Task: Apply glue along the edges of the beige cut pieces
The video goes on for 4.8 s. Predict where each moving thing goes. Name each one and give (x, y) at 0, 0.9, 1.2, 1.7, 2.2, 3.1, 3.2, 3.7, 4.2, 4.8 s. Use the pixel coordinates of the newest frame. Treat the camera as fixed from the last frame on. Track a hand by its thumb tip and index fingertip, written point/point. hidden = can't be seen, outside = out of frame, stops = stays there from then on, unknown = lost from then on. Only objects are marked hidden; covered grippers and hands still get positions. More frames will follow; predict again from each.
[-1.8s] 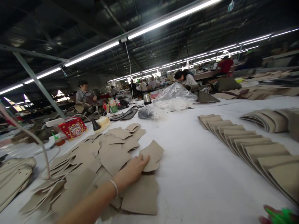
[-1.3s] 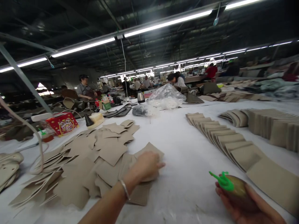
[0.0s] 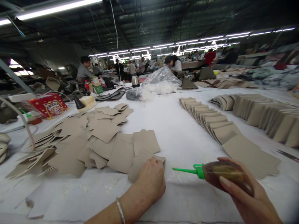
glue bottle with green nozzle: (224, 176) (196, 170) (196, 169) (197, 166) (196, 174) (193, 188) (195, 182) (195, 189) (201, 180) (202, 178)
left hand: (157, 176)/(159, 170) (158, 172)/(164, 168) (158, 172)/(166, 167) (158, 173)/(166, 166) (158, 174)/(164, 165) stops
right hand: (219, 174)/(220, 160) (188, 169)/(194, 156) (188, 167)/(195, 156) (189, 166)/(196, 155) (189, 169)/(194, 159) (187, 182)/(190, 169) (188, 182)/(191, 170) (190, 186)/(193, 170) (195, 182)/(198, 168) (197, 178)/(200, 164)

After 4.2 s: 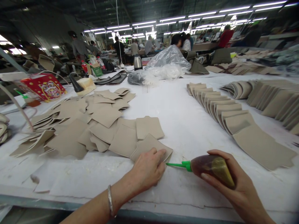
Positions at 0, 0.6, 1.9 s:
right hand: (204, 171)/(208, 157) (207, 168)/(211, 153) (207, 163)/(219, 153)

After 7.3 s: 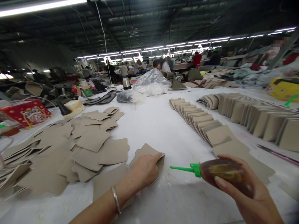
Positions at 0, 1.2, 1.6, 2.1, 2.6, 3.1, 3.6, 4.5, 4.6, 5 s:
glue bottle with green nozzle: (223, 175) (195, 163) (195, 162) (193, 173) (194, 175) (196, 172) (197, 173) (198, 166) (197, 170) (200, 171)
left hand: (153, 165)/(163, 157) (159, 167)/(162, 165) (159, 167)/(164, 163) (159, 167)/(165, 158) stops
right hand: (215, 175)/(219, 158) (186, 164)/(193, 151) (187, 162)/(194, 151) (186, 169)/(191, 157) (187, 175)/(191, 162) (189, 173)/(193, 160) (190, 173)/(194, 161) (193, 166)/(198, 155) stops

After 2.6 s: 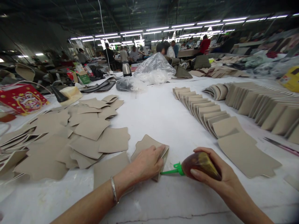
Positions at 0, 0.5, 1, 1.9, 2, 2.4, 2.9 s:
glue bottle with green nozzle: (199, 167) (202, 164) (203, 165) (204, 158) (203, 161) (205, 163) (213, 165)
right hand: (192, 166)/(196, 153) (195, 165)/(199, 152) (196, 165)/(200, 153) (198, 158)/(205, 147) (197, 159)/(202, 148) (198, 160)/(203, 149) (209, 162)/(206, 154)

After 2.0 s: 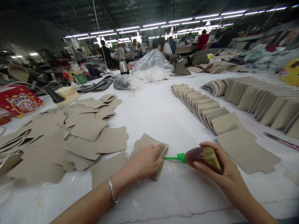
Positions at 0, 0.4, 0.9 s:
glue bottle with green nozzle: (202, 159) (205, 161) (212, 163)
right hand: (196, 157)/(202, 145) (197, 158)/(203, 146) (209, 160)/(205, 151)

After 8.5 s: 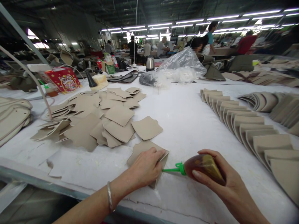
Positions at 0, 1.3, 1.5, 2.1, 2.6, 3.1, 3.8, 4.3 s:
glue bottle with green nozzle: (203, 169) (200, 184) (204, 179) (208, 172) (202, 177) (210, 168) (202, 187) (208, 178)
right hand: (195, 166)/(200, 154) (195, 182)/(198, 165) (197, 178)/(201, 164) (200, 171)/(205, 160) (199, 171)/(204, 159) (202, 168)/(210, 156) (198, 182)/(201, 168) (202, 176)/(207, 166)

